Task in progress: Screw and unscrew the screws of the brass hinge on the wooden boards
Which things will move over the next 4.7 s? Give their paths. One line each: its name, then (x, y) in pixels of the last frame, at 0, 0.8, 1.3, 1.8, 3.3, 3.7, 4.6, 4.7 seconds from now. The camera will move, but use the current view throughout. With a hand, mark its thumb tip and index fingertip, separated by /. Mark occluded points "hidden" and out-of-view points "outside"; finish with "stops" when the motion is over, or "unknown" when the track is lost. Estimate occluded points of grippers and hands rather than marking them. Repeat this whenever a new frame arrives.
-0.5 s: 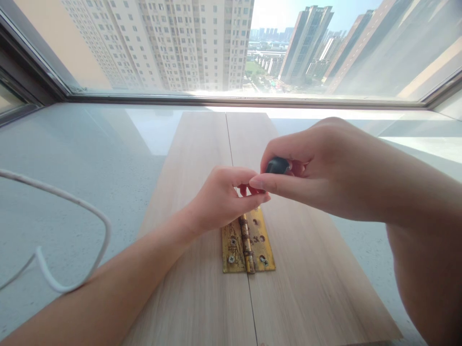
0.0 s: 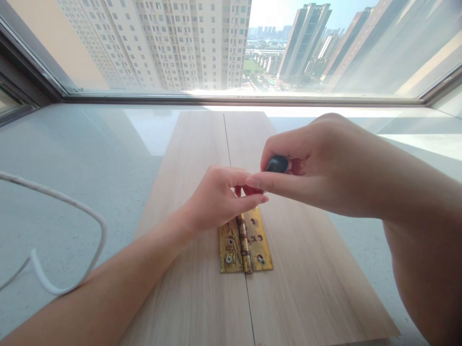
left hand: (266, 198)/(260, 199) (261, 199)/(259, 203) (263, 199)/(263, 201) (265, 201)/(263, 201) (261, 196)/(261, 204) (259, 195)/(254, 206) (258, 196)/(250, 206) (260, 197)/(254, 205)
right hand: (255, 178)/(275, 180) (259, 181)/(273, 181) (255, 182)/(274, 185) (256, 183)/(269, 183) (258, 183)/(266, 184) (256, 184)/(265, 177) (254, 186)/(266, 180) (258, 187)/(264, 181)

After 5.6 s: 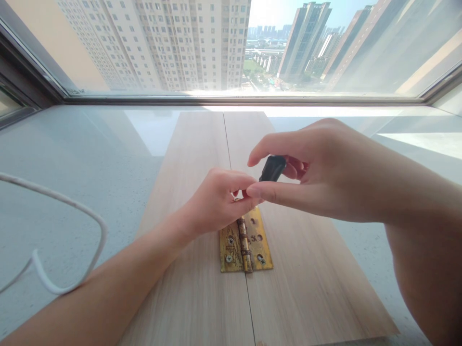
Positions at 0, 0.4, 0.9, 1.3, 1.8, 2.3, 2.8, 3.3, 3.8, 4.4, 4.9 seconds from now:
left hand: (259, 196)/(255, 206) (264, 196)/(268, 197) (264, 197)/(270, 196) (265, 198)/(271, 197) (266, 198)/(269, 199) (264, 197)/(267, 198) (263, 194)/(262, 197) (259, 193)/(259, 200) (261, 198)/(261, 203) (263, 197)/(261, 200) (259, 197)/(260, 205)
right hand: (254, 186)/(264, 179) (271, 149)/(287, 161) (275, 159)/(290, 163) (275, 152)/(284, 163) (288, 152)/(298, 161) (285, 152)/(298, 160) (257, 162)/(278, 178) (258, 177)/(266, 178) (261, 177)/(268, 181) (253, 178)/(269, 184) (257, 181)/(265, 184)

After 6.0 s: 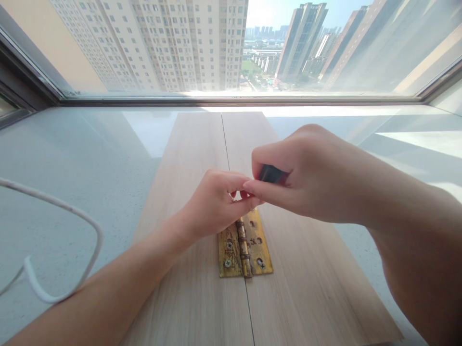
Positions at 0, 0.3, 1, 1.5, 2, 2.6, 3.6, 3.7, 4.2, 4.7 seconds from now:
left hand: (258, 197)/(252, 207) (254, 198)/(253, 209) (257, 198)/(252, 206) (255, 198)/(252, 209) (255, 197)/(247, 211) (256, 201)/(250, 215) (255, 197)/(251, 211) (256, 196)/(250, 208) (266, 198)/(270, 200) (263, 196)/(266, 204)
right hand: (250, 182)/(279, 189) (259, 188)/(269, 188) (251, 186)/(271, 186) (251, 186)/(270, 189) (248, 188)/(267, 183) (254, 190)/(261, 183) (250, 191)/(269, 188) (239, 186)/(248, 179) (236, 150)/(283, 171) (232, 153)/(277, 166)

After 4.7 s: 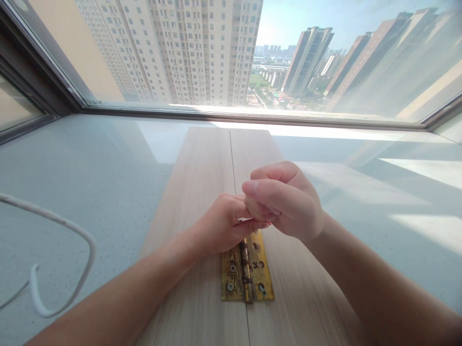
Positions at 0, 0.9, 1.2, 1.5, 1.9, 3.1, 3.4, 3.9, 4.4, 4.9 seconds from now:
dark-handled screwdriver: hidden hidden hidden (264, 213) (274, 217) (314, 210) (316, 215) stops
small metal screw: hidden hidden hidden hidden hidden hidden (252, 225) (252, 203) hidden hidden
left hand: (267, 222)/(269, 229) (267, 220)/(269, 231) (267, 225)/(267, 227) (263, 223)/(260, 229) (265, 227)/(273, 232) (271, 218)/(271, 223) (260, 211)/(247, 212) (256, 194)/(259, 200) (260, 216)/(261, 221) (264, 223)/(263, 227)
right hand: (243, 188)/(282, 202) (243, 196)/(282, 207) (241, 191)/(278, 209) (243, 195)/(257, 212) (270, 225)/(295, 225) (304, 204)/(306, 218) (305, 210)/(304, 222) stops

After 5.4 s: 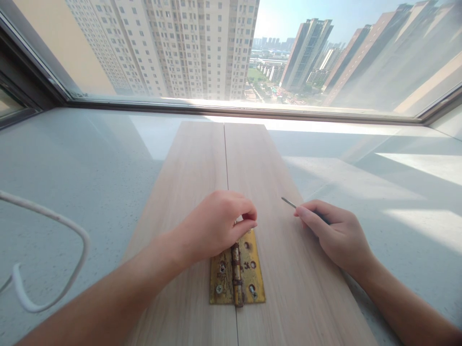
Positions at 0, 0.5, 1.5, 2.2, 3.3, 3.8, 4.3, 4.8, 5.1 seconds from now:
dark-handled screwdriver: (313, 213) (312, 213) (285, 218) (247, 225) hidden hidden hidden hidden hidden
left hand: (254, 221)/(253, 227) (254, 225)/(257, 230) (245, 224)/(251, 221) (244, 223)/(250, 226) unknown
right hand: (300, 209)/(299, 222) (299, 210)/(298, 221) (273, 220)/(283, 232) (267, 220)/(274, 232) unknown

